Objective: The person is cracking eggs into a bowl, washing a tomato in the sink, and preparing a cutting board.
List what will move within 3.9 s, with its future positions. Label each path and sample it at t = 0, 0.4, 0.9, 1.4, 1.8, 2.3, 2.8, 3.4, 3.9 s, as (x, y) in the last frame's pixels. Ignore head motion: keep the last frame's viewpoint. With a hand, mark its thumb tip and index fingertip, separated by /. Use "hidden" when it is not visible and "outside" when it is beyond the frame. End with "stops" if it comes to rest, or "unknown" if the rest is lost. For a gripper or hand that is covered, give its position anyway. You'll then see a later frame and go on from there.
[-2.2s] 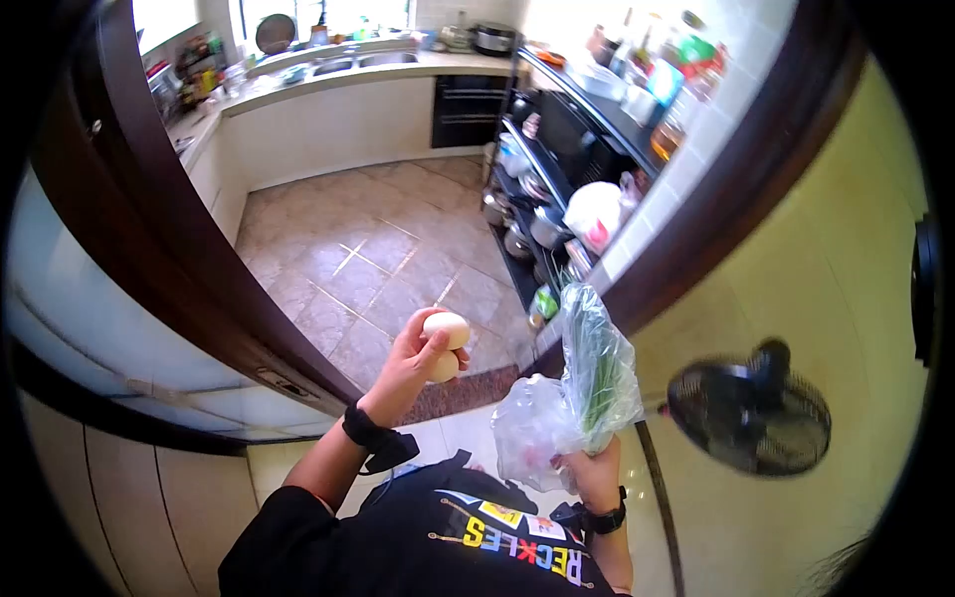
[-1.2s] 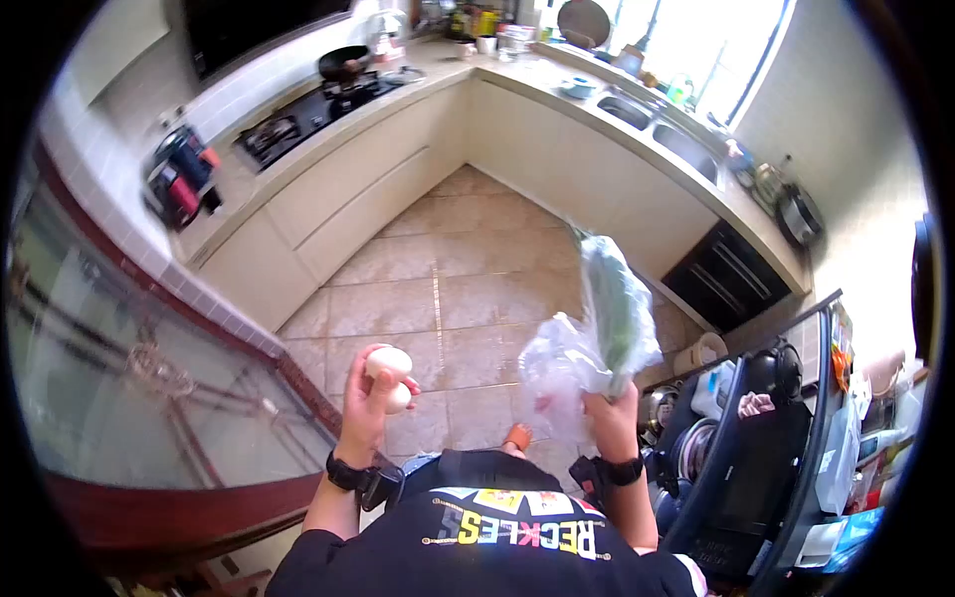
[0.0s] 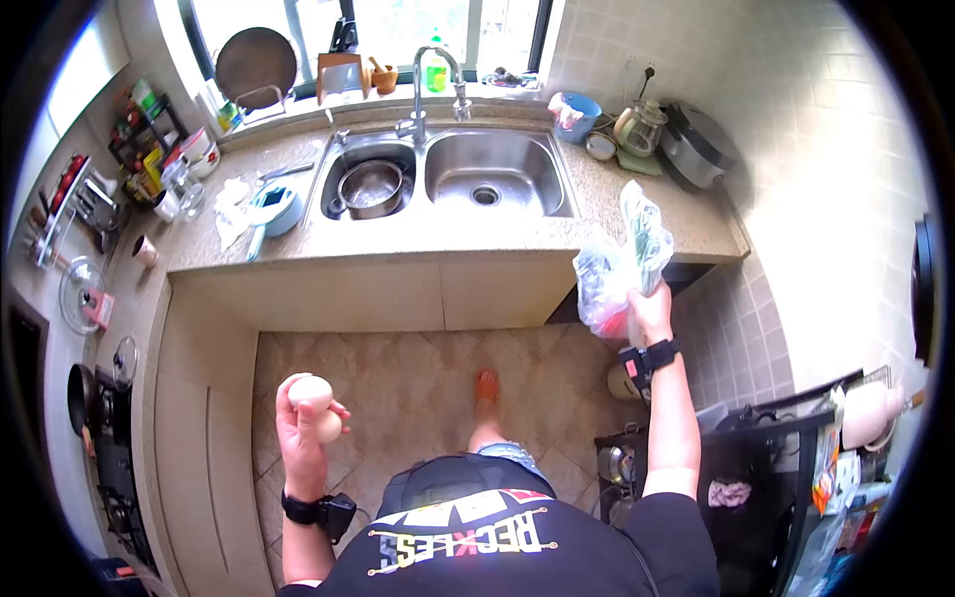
white egg: (310, 393) (402, 167) (419, 104) (453, 108) (461, 110) (373, 176) (194, 480) (150, 551) (134, 559)
pale beige egg: (325, 427) (413, 188) (423, 116) (457, 119) (471, 124) (392, 194) (215, 493) (157, 550) (137, 559)
green onions in a plastic bag: (646, 239) (605, 132) (584, 121) (636, 120) (636, 120) hidden hidden hidden hidden
clear plastic bag with tomato: (604, 290) (599, 167) (582, 151) (632, 185) (636, 197) (615, 122) hidden hidden hidden
cream dish drawer: (184, 463) (184, 463) (184, 463) (184, 463) (184, 463) (184, 463) (184, 463) (184, 463) (209, 483)
left hand: (303, 400)/(308, 376) (404, 158)/(397, 165) (421, 94)/(419, 102) (450, 100)/(451, 107) (457, 101)/(456, 111) (363, 170)/(366, 175) (187, 487)/(192, 471) (145, 554)/(151, 549) (131, 562)/(135, 561)
right hand: (632, 285)/(636, 265) (619, 169)/(621, 162) (600, 158)/(610, 130) (650, 185)/(662, 173) (663, 191)/(663, 183) (585, 132)/(572, 117) (275, 388)/(268, 388) (171, 446)/(171, 445) (159, 453)/(147, 442)

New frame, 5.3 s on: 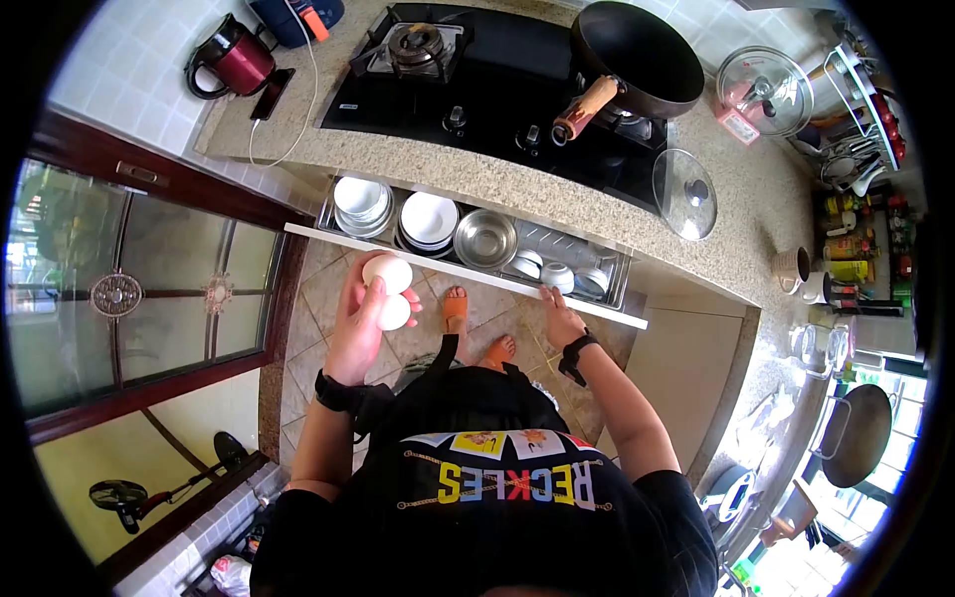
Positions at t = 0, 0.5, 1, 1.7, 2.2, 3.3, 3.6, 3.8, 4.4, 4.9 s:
white egg: (388, 273) (278, 325) (195, 286) (258, 208) (268, 186) (326, 197) (479, 330) (586, 478) outside outside
pale beige egg: (392, 310) (286, 357) (200, 311) (259, 229) (266, 208) (308, 231) (445, 356) (555, 489) outside outside
cream dish drawer: (466, 275) (449, 283) (426, 295) (426, 295) (426, 295) (426, 295) (426, 295) (426, 295) hidden hidden
clear glass bowl: hidden hidden hidden hidden hidden (531, 361) (554, 457) (554, 527) outside outside
left hand: (378, 271)/(390, 250) (263, 324)/(282, 304) (188, 284)/(202, 270) (250, 200)/(263, 199) (260, 179)/(273, 175) (310, 191)/(345, 174) (481, 331)/(504, 306) (592, 490)/(600, 460) outside outside
right hand: (553, 322)/(546, 286) (526, 334)/(536, 303) (481, 289)/(488, 298) (489, 245)/(499, 243) (489, 242)/(491, 245) (530, 405)/(525, 414) (545, 499)/(538, 505) (542, 558)/(536, 559) outside outside

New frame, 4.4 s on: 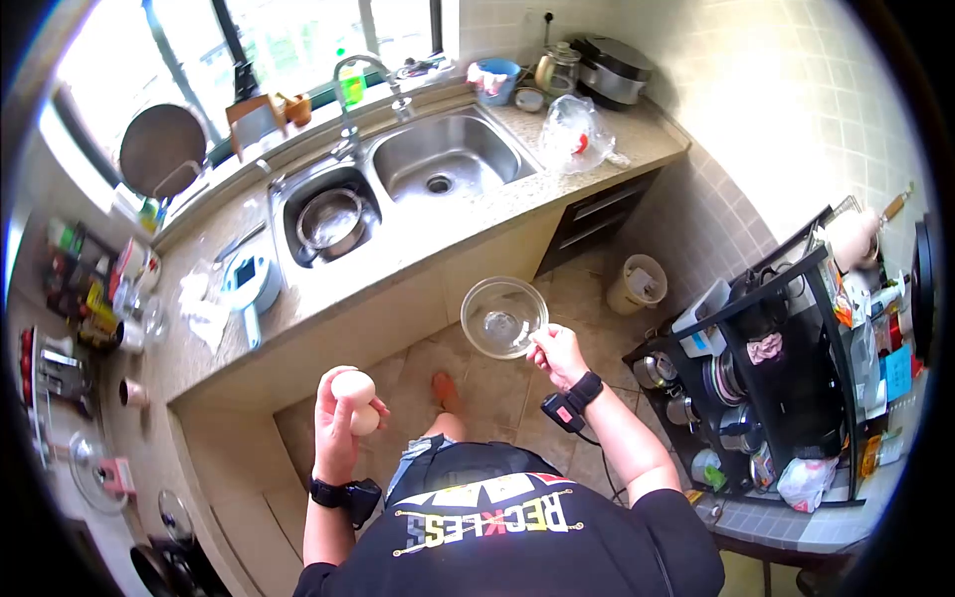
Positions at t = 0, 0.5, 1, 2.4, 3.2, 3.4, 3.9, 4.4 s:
white egg: (354, 388) (430, 137) (481, 84) (533, 78) (550, 120) (542, 118) (530, 122) (532, 126)
pale beige egg: (363, 419) (430, 154) (490, 93) (537, 86) (527, 112) (506, 105) (488, 107) (486, 100)
clear glass bowl: (503, 316) (514, 167) (527, 122) (549, 117) stops
left hand: (344, 388)/(352, 367) (428, 131)/(430, 132) (481, 77)/(476, 84) (529, 71)/(530, 79) (531, 98)/(530, 105) (512, 97)/(514, 103) (492, 100)/(494, 104) (490, 92)/(494, 97)
right hand: (532, 330)/(536, 340) (536, 162)/(537, 168) (549, 113)/(551, 116) (570, 105)/(572, 114) (549, 123)/(545, 116) (541, 123)/(540, 112) (529, 128)/(529, 116) (529, 129)/(530, 118)

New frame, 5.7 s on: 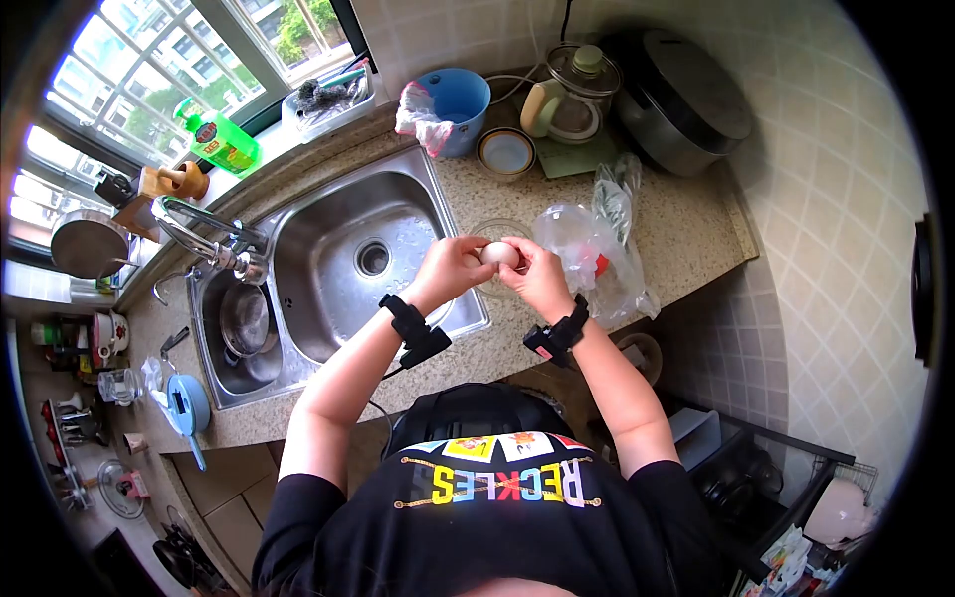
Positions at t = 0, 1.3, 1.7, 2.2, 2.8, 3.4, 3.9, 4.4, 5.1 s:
white egg: (500, 255) (507, 247) (497, 259) (501, 265) (475, 292) (645, 374) hidden hidden hidden
pale beige egg: hidden hidden hidden hidden hidden (466, 306) (548, 329) (501, 365) (459, 347)
left hand: (494, 265)/(487, 245) (475, 263)/(478, 235) (465, 277)/(469, 250) (463, 283)/(466, 257) (468, 309)/(467, 283) (475, 284)/(479, 279) (554, 312)/(555, 304) (510, 358)/(505, 324) (359, 343)/(370, 334)
right hand: (502, 263)/(503, 240) (514, 260)/(515, 228) (501, 273)/(502, 243) (498, 275)/(513, 251) (485, 301)/(483, 285) (646, 373)/(648, 368) (631, 371)/(629, 369) (515, 379)/(512, 347) (454, 355)/(464, 333)

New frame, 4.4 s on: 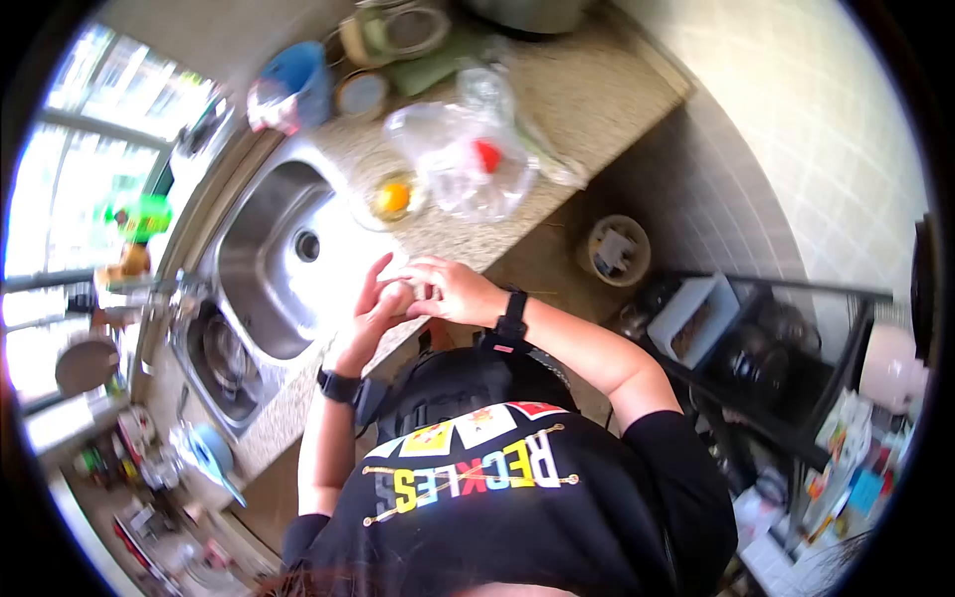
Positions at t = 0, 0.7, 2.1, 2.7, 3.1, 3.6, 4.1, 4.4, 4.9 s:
pale beige egg: (395, 297) (371, 294) (338, 260) (360, 204) (363, 191) stops
left hand: (396, 286)/(390, 252) (282, 326)/(291, 314) (313, 275)/(314, 243) (352, 214)/(350, 193) (355, 198)/(351, 181) stops
right hand: (413, 306)/(397, 273) (370, 303)/(370, 278) (341, 236)/(339, 255) (364, 209)/(359, 186) (369, 200)/(364, 177) (369, 195)/(364, 169) stops

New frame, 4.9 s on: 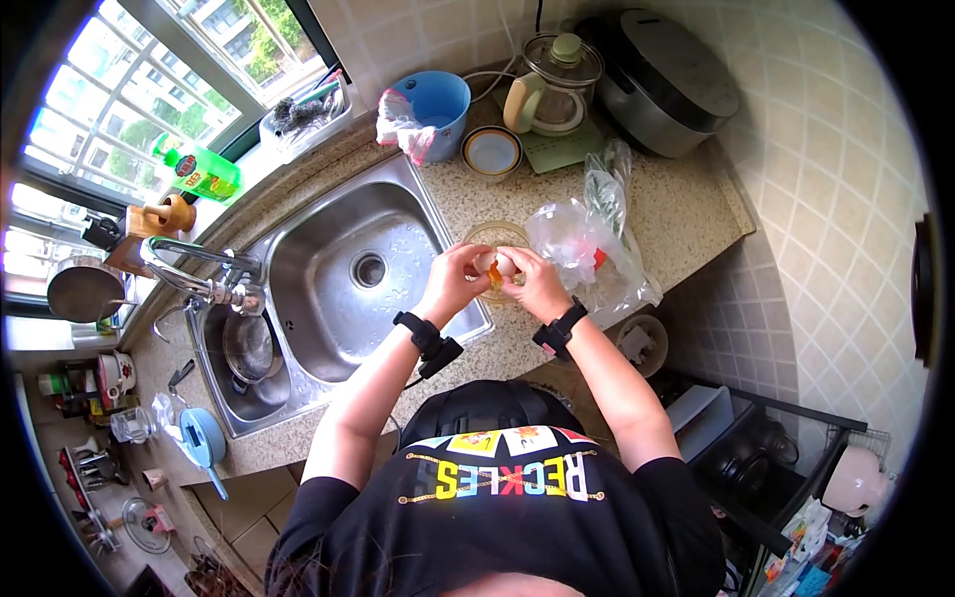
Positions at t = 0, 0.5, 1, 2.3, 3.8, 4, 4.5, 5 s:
left hand: (486, 272)/(488, 248) (472, 258)/(482, 232) (474, 278)/(484, 255) (456, 299)/(453, 279) (542, 362)/(539, 357) (508, 379)/(513, 375) (341, 477)/(353, 468) (227, 501)/(235, 493)
right hand: (507, 275)/(503, 243) (508, 269)/(500, 234) (508, 280)/(505, 251) (498, 282)/(505, 269) (654, 375)/(650, 378) (639, 376)/(629, 381) (486, 436)/(482, 438) (285, 459)/(290, 458)

